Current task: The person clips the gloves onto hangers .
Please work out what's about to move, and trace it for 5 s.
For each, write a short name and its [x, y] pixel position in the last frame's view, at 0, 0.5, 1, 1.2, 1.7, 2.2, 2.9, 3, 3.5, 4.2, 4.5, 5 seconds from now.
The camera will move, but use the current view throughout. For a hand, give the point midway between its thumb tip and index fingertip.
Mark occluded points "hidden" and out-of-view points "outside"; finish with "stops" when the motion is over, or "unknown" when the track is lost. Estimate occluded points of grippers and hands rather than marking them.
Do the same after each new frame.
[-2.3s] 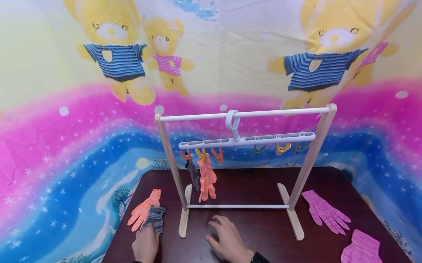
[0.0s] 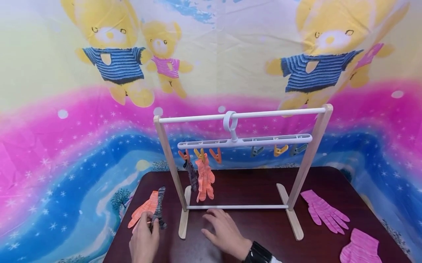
gray striped knit glove: [159, 207] [162, 205] [169, 205] [174, 204] [181, 203] [188, 201] [195, 195] [198, 195] [205, 195] stops
left hand: [156, 220] [159, 218] [165, 218] [170, 218] [177, 217] [185, 213] [195, 208] [197, 208] [204, 207] [206, 207] stops
right hand: [204, 225] [209, 220] [216, 213] [220, 208] [224, 200] [226, 188] [226, 177] [226, 174] [224, 169] [221, 161] [219, 160] [217, 161]

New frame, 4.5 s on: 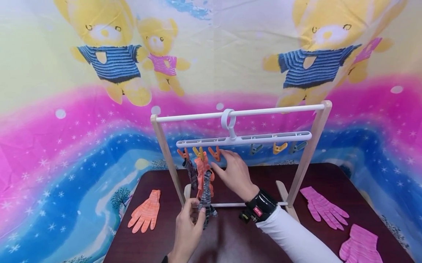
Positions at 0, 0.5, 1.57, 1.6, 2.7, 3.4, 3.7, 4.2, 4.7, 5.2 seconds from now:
gray striped knit glove: [206, 194] [207, 194] [208, 193] [209, 192] [211, 190] [211, 184] [211, 182] stops
left hand: [205, 208] [206, 208] [208, 205] [208, 205] [210, 202] [211, 199] [212, 196] [212, 192] [212, 189] [213, 188]

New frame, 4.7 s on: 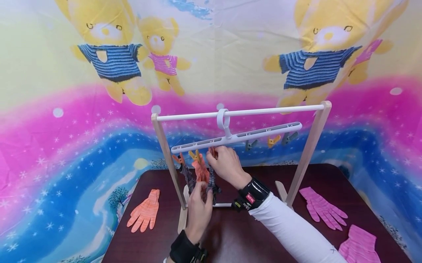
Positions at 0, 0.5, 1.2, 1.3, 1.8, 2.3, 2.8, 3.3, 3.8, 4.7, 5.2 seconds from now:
gray striped knit glove: [212, 181] [212, 181] [212, 182] [212, 182] [213, 181] [213, 178] [215, 176] stops
left hand: [212, 189] [213, 188] [213, 190] [213, 190] [211, 190] [210, 189] [209, 190] [210, 193] [210, 198] [211, 204] [211, 208]
right hand: [213, 157] [212, 158] [210, 160] [210, 160] [210, 160] [214, 156] [219, 158] [224, 165] [229, 174] [230, 189] [232, 198]

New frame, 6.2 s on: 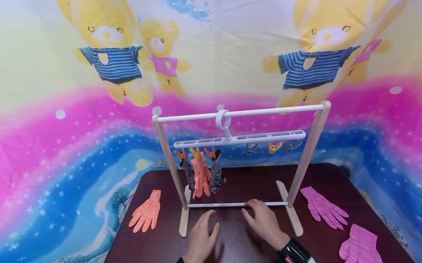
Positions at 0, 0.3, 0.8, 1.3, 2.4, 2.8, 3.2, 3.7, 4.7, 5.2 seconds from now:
left hand: [219, 218] [222, 221] [227, 222] [234, 226] [247, 233] [253, 235] [256, 236] [259, 238] [263, 241] [264, 241]
right hand: [245, 209] [248, 211] [259, 217] [267, 216] [293, 220] [306, 220] [319, 224] [339, 232] unknown

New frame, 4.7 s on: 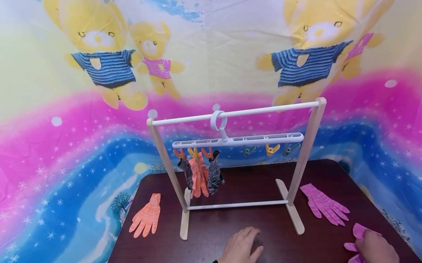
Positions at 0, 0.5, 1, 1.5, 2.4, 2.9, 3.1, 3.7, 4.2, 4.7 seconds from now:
pink knit glove: hidden hidden hidden [344, 234] [327, 228] [317, 229] [313, 228] [302, 219] [292, 211] [284, 203]
left hand: [264, 240] [265, 241] [264, 239] [262, 232] [258, 224] [254, 220] [253, 218] [253, 214] [252, 207] [251, 202]

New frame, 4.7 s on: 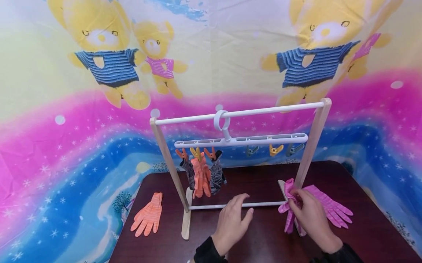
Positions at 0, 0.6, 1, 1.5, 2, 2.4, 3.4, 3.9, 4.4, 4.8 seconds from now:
pink knit glove: [289, 205] [281, 199] [278, 198] [274, 196] [269, 193] [265, 190] [260, 186] stops
left hand: [254, 203] [255, 196] [254, 191] [251, 185] [249, 176] [248, 168] [254, 149] [258, 149] [259, 153] [258, 154]
right hand: [292, 198] [284, 192] [280, 191] [276, 189] [270, 186] [266, 183] [263, 178] stops

